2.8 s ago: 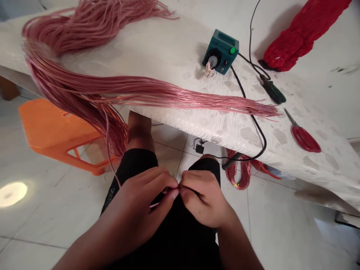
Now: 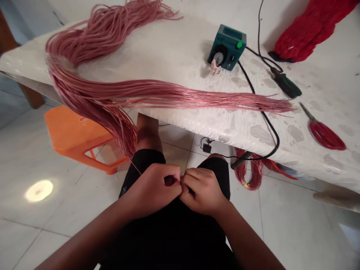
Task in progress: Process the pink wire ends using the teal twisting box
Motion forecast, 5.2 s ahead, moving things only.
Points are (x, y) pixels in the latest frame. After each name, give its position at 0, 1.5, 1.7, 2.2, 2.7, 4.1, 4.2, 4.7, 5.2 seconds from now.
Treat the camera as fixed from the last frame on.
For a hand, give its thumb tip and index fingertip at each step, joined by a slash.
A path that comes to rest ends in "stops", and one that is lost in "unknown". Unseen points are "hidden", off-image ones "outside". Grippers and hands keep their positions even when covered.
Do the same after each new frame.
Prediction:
single pink wire: (137, 168) (162, 186) (161, 177) (138, 164) (144, 163) (142, 175) (141, 176) (138, 172) (140, 176)
left hand: (174, 184)/(171, 189) (173, 165)/(166, 169) (155, 158)/(148, 162) (186, 174)/(182, 181) (180, 167)/(184, 162) (192, 184)/(192, 195) (191, 184)/(190, 196) (183, 188)/(180, 202) (195, 186)/(183, 206)
right hand: (184, 183)/(186, 192) (207, 172)/(200, 177) (215, 168)/(210, 173) (202, 174)/(195, 183) (211, 164)/(203, 167) (209, 169)/(195, 176) (209, 169)/(198, 179) (210, 173)/(203, 178) (204, 184)/(200, 186)

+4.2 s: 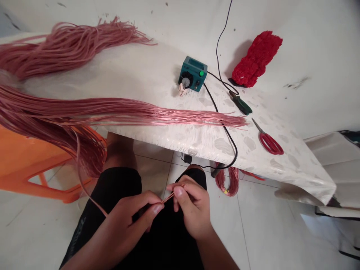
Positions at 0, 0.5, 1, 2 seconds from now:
left hand: (160, 205)/(160, 218) (152, 211)/(149, 227) (164, 206)/(151, 231) (165, 225)/(171, 249)
right hand: (176, 187)/(166, 199) (177, 190)/(171, 196) (172, 202)/(167, 206) (172, 207)/(177, 234)

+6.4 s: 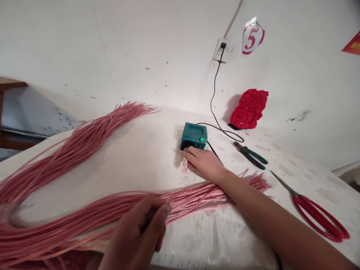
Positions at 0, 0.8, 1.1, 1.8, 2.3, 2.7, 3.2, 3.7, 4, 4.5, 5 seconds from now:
single pink wire: (168, 202) (162, 219) (159, 183) (156, 182) (157, 184) (158, 185) (159, 184) (159, 183) stops
left hand: (173, 197)/(169, 217) (181, 155)/(178, 161) (182, 133)/(179, 136) (177, 142)/(176, 146) (177, 144)/(176, 149) (180, 144)/(178, 148) stops
right hand: (188, 161)/(180, 153) (188, 161)/(180, 155) (203, 149)/(197, 138) (208, 150)/(203, 142) (208, 149)/(201, 142) stops

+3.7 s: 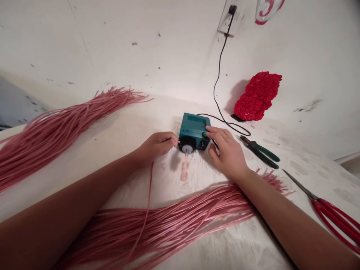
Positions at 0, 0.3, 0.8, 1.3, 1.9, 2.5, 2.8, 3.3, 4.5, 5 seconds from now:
left hand: (179, 142)/(175, 148) (178, 142)/(175, 149) (178, 142)/(176, 149) (179, 143)/(176, 149) (179, 143)/(176, 149) (181, 139)/(177, 149) (178, 127)/(175, 137) outside unknown

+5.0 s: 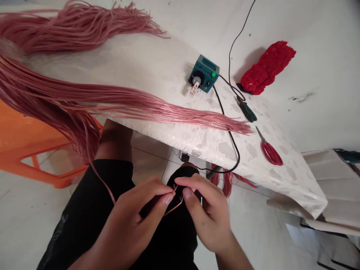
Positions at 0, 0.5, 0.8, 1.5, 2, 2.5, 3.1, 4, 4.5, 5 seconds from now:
single pink wire: (108, 189) (111, 181) (105, 187) (115, 187) (116, 183) (124, 179) (130, 177) (122, 185) (122, 182) (123, 181)
left hand: (171, 192)/(174, 200) (168, 195)/(172, 202) (170, 197)/(175, 206) (170, 216)/(164, 232) (165, 211)/(164, 220) (160, 208)/(182, 209) (166, 208)/(162, 219) (167, 225)/(159, 237) (169, 223)/(166, 234) (168, 227)/(161, 238)
right hand: (189, 190)/(174, 183) (190, 199)/(175, 188) (187, 203)/(172, 192) (169, 223)/(166, 220) (170, 217)/(168, 218) (171, 212)/(172, 218) (168, 216)/(171, 221) (169, 225)/(168, 229) (176, 222)/(175, 222) (174, 225)/(170, 226)

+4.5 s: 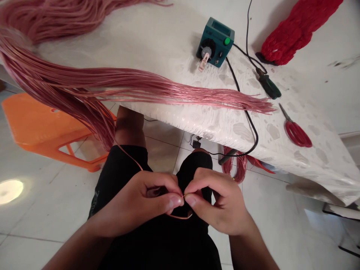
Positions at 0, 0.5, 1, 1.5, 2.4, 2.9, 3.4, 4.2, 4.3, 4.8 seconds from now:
single pink wire: (135, 161) (136, 162) (141, 158) (146, 147) (161, 121) (170, 106) (172, 116) (175, 121) (175, 121) (173, 124)
left hand: (183, 199)/(180, 209) (182, 203)/(175, 212) (187, 190)/(180, 203) (182, 175)/(179, 187) unknown
right hand: (189, 198)/(187, 198) (187, 201)/(183, 201) (191, 191)/(192, 194) (200, 173)/(195, 167) (208, 120)/(208, 121) (203, 46)/(209, 63) (200, 51)/(199, 70) (198, 55)/(200, 66) (198, 55)/(200, 66) (199, 55)/(203, 65)

